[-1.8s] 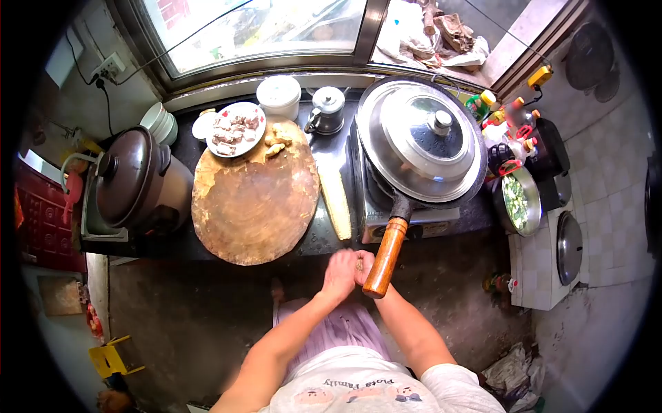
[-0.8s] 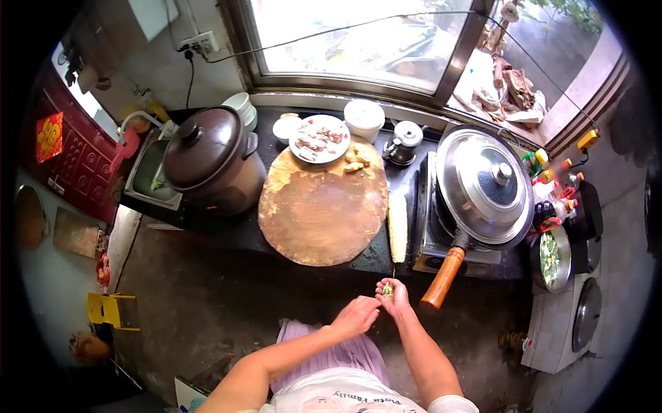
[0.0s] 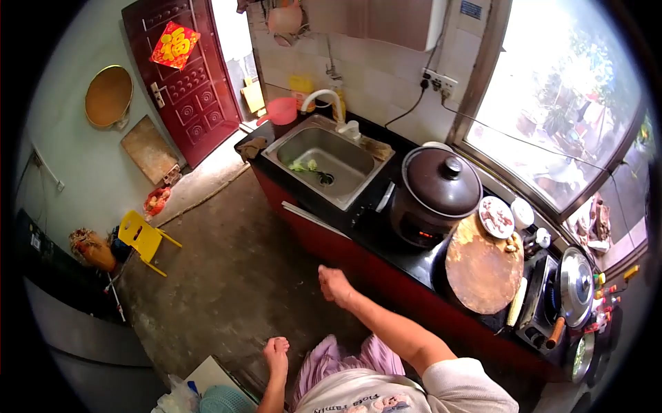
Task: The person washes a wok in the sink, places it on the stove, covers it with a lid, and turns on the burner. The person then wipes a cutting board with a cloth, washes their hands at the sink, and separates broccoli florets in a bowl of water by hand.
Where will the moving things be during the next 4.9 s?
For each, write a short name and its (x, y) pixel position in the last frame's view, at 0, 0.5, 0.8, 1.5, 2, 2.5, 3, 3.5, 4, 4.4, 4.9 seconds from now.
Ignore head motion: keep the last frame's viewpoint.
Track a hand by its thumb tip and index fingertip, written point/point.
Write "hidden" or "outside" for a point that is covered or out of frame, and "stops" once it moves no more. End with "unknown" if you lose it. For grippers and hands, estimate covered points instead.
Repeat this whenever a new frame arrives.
left hand: (277, 339)/(285, 340) (263, 256)/(269, 258) (258, 212)/(263, 216) (286, 134)/(283, 139) (306, 126)/(309, 127) (313, 126)/(313, 130) (325, 137)/(325, 142) (314, 116)/(315, 121) (312, 134)/(316, 128) (308, 128)/(311, 122) (309, 133)/(313, 132)
right hand: (321, 267)/(326, 281) (320, 150)/(325, 149) (340, 142)/(335, 147) (346, 134)/(343, 134) (302, 118)/(299, 122) (317, 128)/(312, 128) (332, 159)/(331, 166) (314, 123)/(311, 121) (317, 125)/(314, 131) (302, 114)/(308, 115) (325, 136)/(327, 134)

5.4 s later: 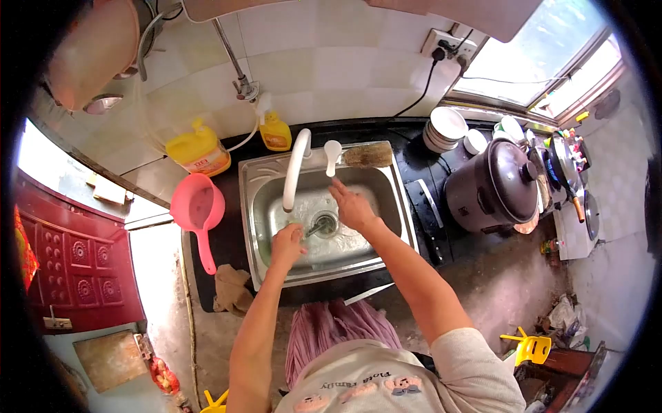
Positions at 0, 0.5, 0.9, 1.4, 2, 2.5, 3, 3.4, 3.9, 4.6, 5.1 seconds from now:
brown cleaning cloth: (232, 289) (227, 287) (313, 299) (511, 302) (525, 238) (495, 194) (511, 187) (516, 178) (487, 206) (521, 215) (497, 268)
left hand: (302, 233)/(304, 226) (247, 288)/(235, 276) (332, 306)/(325, 300) (518, 330)/(528, 309) (541, 233)/(540, 223) (516, 199)/(517, 185) (530, 188)/(533, 175) (534, 180)/(539, 171) (518, 206)/(519, 193) (541, 215)/(545, 209) (529, 268)/(528, 255)
right hand: (343, 209)/(333, 187) (427, 288)/(425, 281) (456, 321)/(453, 319) (520, 310)/(514, 299) (549, 246)/(541, 243) (543, 229)/(538, 230) (538, 219)/(533, 223) (538, 216)/(529, 225) (536, 214)/(527, 227) (533, 218)/(528, 223) (517, 256)/(514, 259)

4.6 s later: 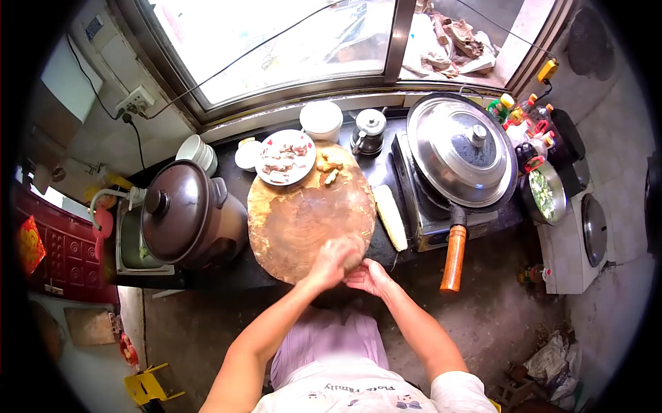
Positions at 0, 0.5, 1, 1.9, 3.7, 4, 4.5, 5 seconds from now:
brown cleaning cloth: (349, 253) (264, 323) (170, 367) (107, 263) stops
left hand: (343, 261)/(354, 251) (249, 336)/(249, 317) (150, 369)/(153, 362) (108, 280)/(111, 280) (143, 227)/(146, 223) (140, 231)/(141, 230) (114, 223)/(121, 221) (103, 228)/(109, 232)
right hand: (361, 261)/(348, 268) (258, 312)/(252, 315) (168, 354)/(171, 361) (133, 235)/(132, 238) (105, 240)/(109, 230) (86, 249)/(87, 243) (102, 230)/(103, 228) (120, 213)/(119, 219)

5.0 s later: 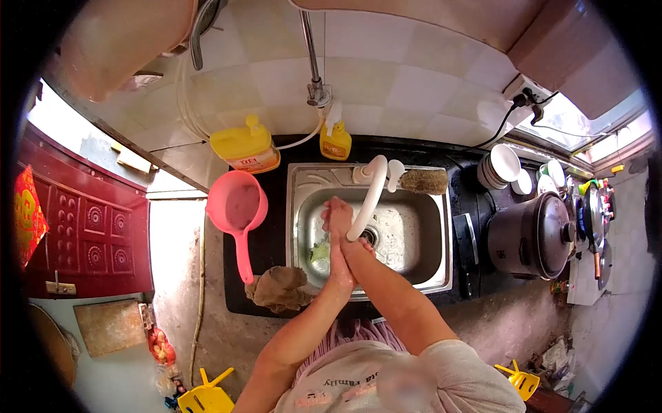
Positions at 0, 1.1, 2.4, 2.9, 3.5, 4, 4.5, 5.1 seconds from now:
left hand: (327, 229)/(360, 241) (345, 224)/(351, 228) (348, 245)/(348, 237) (358, 243)/(350, 247) (362, 251)/(363, 225) (356, 252)/(356, 244) (375, 279)/(378, 255) (372, 316)/(369, 315)
right hand: (334, 197)/(325, 206) (344, 226)/(339, 227) (340, 255)/(342, 239) (380, 217)/(386, 192) (356, 251)/(352, 246) (350, 253)/(347, 253) (374, 284)/(367, 267) (437, 364)/(439, 359)

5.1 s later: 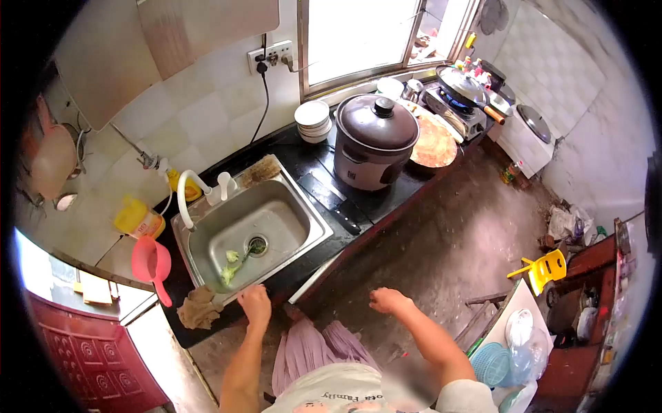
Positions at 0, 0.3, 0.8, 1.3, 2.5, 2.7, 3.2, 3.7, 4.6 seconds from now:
left hand: (262, 288)/(263, 290) (303, 281)/(304, 276) (298, 265)/(297, 260) (389, 225)/(390, 225) (505, 161)/(503, 161) (511, 147)/(509, 147) (510, 110)/(509, 115) (501, 100)/(491, 99) (498, 100)/(492, 98)
right hand: (370, 305)/(373, 300) (384, 305)/(384, 301) (393, 305)/(393, 303) (437, 304)/(436, 304) (516, 208)/(514, 209) (517, 177)/(514, 178) (521, 119)/(518, 119) (507, 103)/(503, 105) (499, 100)/(494, 96)

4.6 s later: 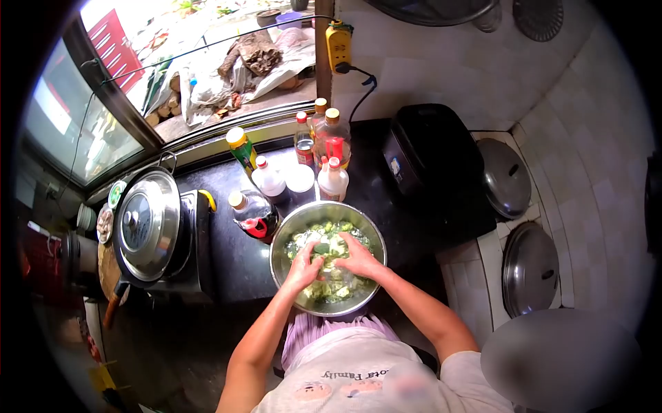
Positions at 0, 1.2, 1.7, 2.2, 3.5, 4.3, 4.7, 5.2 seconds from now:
left hand: (322, 258)/(317, 243) (346, 275)/(328, 262) (318, 258)/(288, 238) (316, 266)/(311, 245) (326, 282)/(326, 269) (344, 273)/(341, 261) (343, 275)/(342, 276) (340, 272)/(344, 276)
right hand: (338, 257)/(343, 234) (339, 260)/(333, 250) (352, 248)/(353, 229) (340, 255)/(333, 240) (350, 249)/(342, 240) (347, 271)/(340, 260) (349, 272)/(342, 265) (348, 273)/(346, 265)

